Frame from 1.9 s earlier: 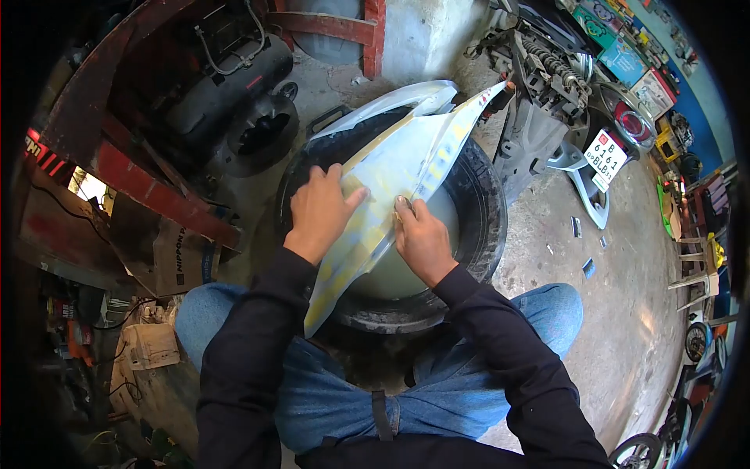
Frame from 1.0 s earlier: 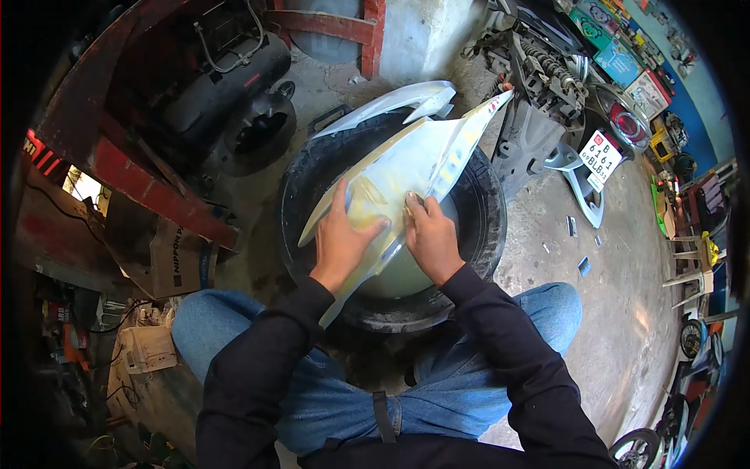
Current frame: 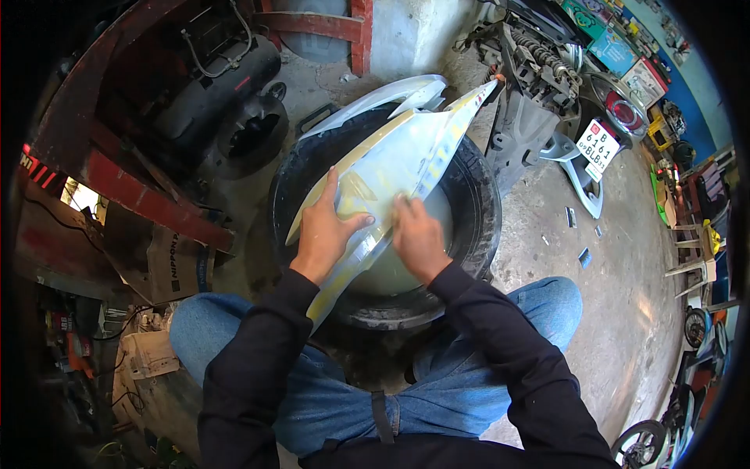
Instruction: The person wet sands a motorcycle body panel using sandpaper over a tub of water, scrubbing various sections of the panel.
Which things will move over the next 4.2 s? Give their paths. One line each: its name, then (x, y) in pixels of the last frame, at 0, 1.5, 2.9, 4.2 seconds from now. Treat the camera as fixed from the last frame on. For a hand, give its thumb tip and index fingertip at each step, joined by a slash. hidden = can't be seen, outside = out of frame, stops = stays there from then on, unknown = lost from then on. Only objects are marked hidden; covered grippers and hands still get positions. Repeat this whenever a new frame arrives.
small dark piece of sandpaper: (402, 202) (389, 186) (385, 182) (387, 179)
right hand: (394, 220)/(394, 199) (395, 200)/(383, 180) (392, 197)/(379, 179) (390, 191)/(379, 174)

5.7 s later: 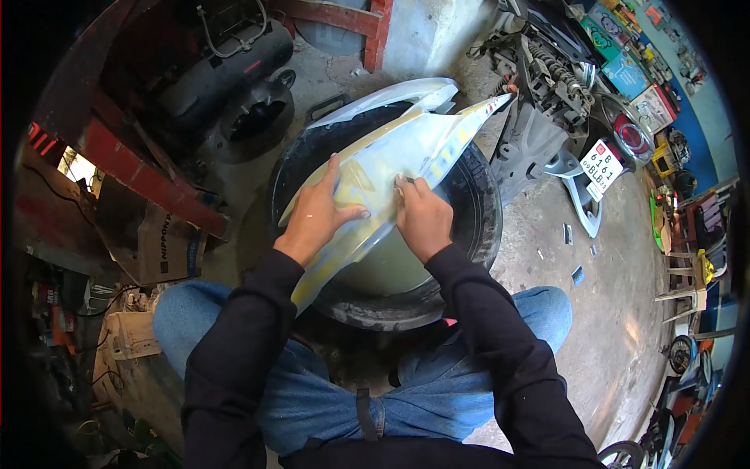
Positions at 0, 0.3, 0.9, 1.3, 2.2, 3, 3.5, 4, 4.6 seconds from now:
grey and yellow motorcycle body panel: (380, 176) (378, 176) (367, 197) (363, 180) (367, 156) (370, 149) (366, 145) (373, 145) (374, 135)
small dark piece of sandpaper: (403, 184) (415, 179) (430, 223) (409, 218) (397, 227) (394, 154) (394, 142) (398, 144) (397, 110)
left hand: (365, 214)/(333, 153) (362, 205)/(325, 168) (345, 233)/(331, 223) (334, 213)/(331, 202) (341, 190)/(339, 173) (358, 210)/(348, 159) (349, 193)/(352, 184) (358, 194)/(359, 175) (371, 185)/(373, 163)
right hand: (402, 199)/(399, 179) (407, 188)/(407, 176) (434, 203)/(426, 205) (414, 208)/(405, 200) (389, 216)/(384, 211) (407, 161)/(393, 141) (399, 168)/(385, 149) (398, 172)/(386, 149) (400, 137)/(388, 110)

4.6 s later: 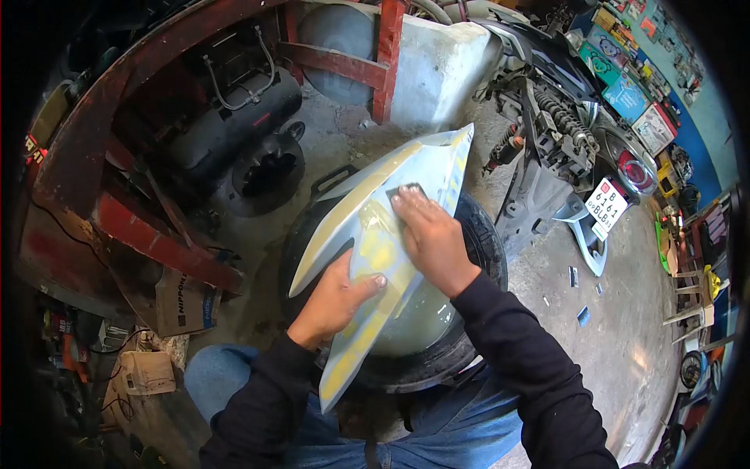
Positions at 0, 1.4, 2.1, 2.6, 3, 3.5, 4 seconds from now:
grey and yellow motorcycle body panel: (384, 225) (372, 250) (364, 255) (366, 254) (369, 258) (368, 254) (371, 251)
small dark piece of sandpaper: (405, 196) (382, 224) (367, 236) (363, 237) (393, 210) stops
left hand: (382, 277)/(383, 251) (380, 308)/(376, 272) (374, 311)/(370, 271) (373, 310)/(369, 277) stops
right hand: (409, 223)/(397, 196) (382, 252)/(367, 229) (371, 262)/(357, 240) (371, 263)/(361, 237) (391, 229)/(384, 203) (393, 235)/(382, 209) (391, 239)/(378, 212)

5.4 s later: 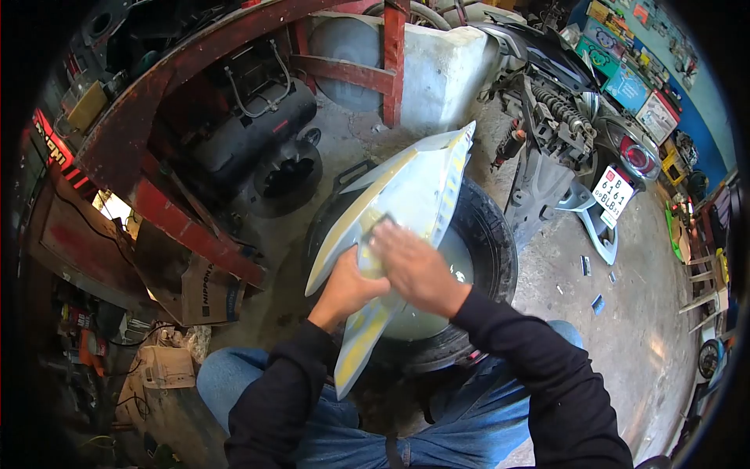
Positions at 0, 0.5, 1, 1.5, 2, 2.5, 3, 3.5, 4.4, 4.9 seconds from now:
small dark piece of sandpaper: (383, 227) (386, 216) (395, 211) (390, 220) (403, 208) (406, 191) (404, 189) (396, 198) (406, 187) (404, 197)
right hand: (388, 259)/(374, 236) (398, 246)/(382, 221) (403, 235)/(390, 214) (399, 248)/(387, 223) (405, 233)/(397, 210) (409, 215)/(400, 193) (407, 210)/(398, 187) (403, 226)/(389, 204) (410, 206)/(400, 187) (411, 219)/(400, 198)

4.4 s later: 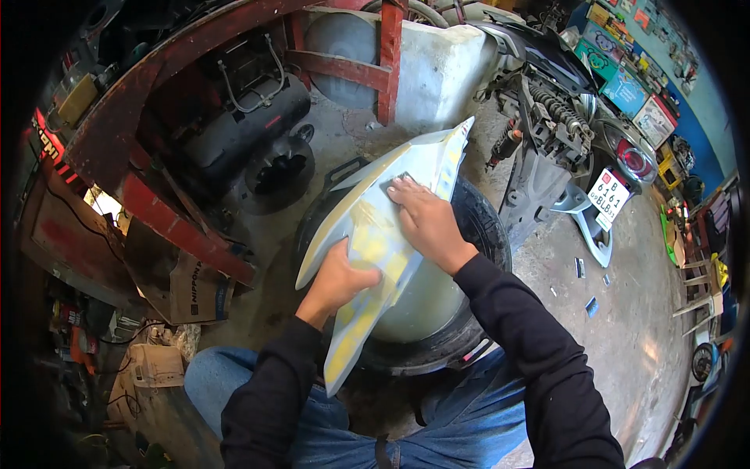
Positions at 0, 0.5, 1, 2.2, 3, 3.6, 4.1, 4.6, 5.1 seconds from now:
small dark piece of sandpaper: (398, 185) (397, 195) (397, 210) (405, 195) (399, 200) (404, 207) (407, 211) (406, 215) (441, 248)
right hand: (402, 204)/(393, 184) (403, 218)/(392, 196) (396, 232)/(392, 210) (404, 212)/(402, 195) (399, 214)/(399, 201) (403, 214)/(402, 203) (406, 213)/(404, 200) (403, 215)/(402, 206) (440, 211)/(429, 181)

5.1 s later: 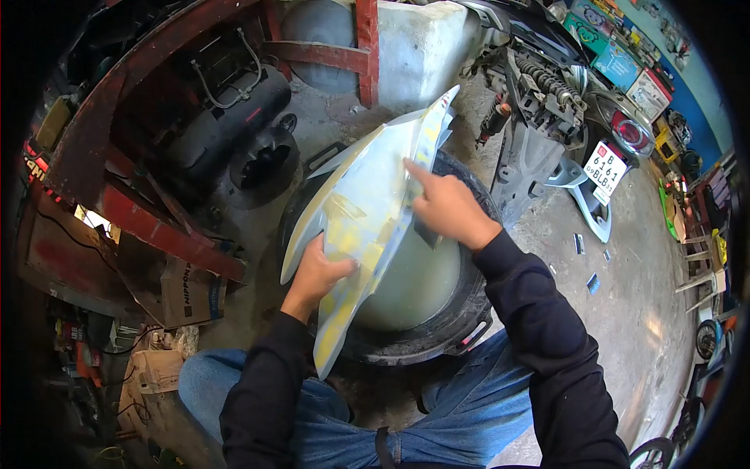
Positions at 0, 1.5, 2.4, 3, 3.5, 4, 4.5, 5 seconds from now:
grey and yellow motorcycle body panel: (367, 205) (363, 206) (360, 206) (360, 204) (357, 208) stops
small dark piece of sandpaper: (427, 231) (411, 247) (405, 252) (411, 294) (401, 225) (397, 176) (382, 191) (392, 187)
left hand: (354, 259)/(359, 233) (356, 266)/(357, 238) (351, 263)/(353, 239) (345, 255)/(349, 230) (342, 249)/(348, 223) (348, 260)/(347, 221) (336, 246)/(340, 216) (338, 236)/(346, 223)
right hand: (423, 192)/(409, 160) (403, 210)/(396, 161) (393, 215)/(379, 165) (393, 253)/(393, 196) (406, 196)/(392, 187) (408, 183)/(399, 165) (395, 213)/(376, 194) (399, 211)/(385, 189)

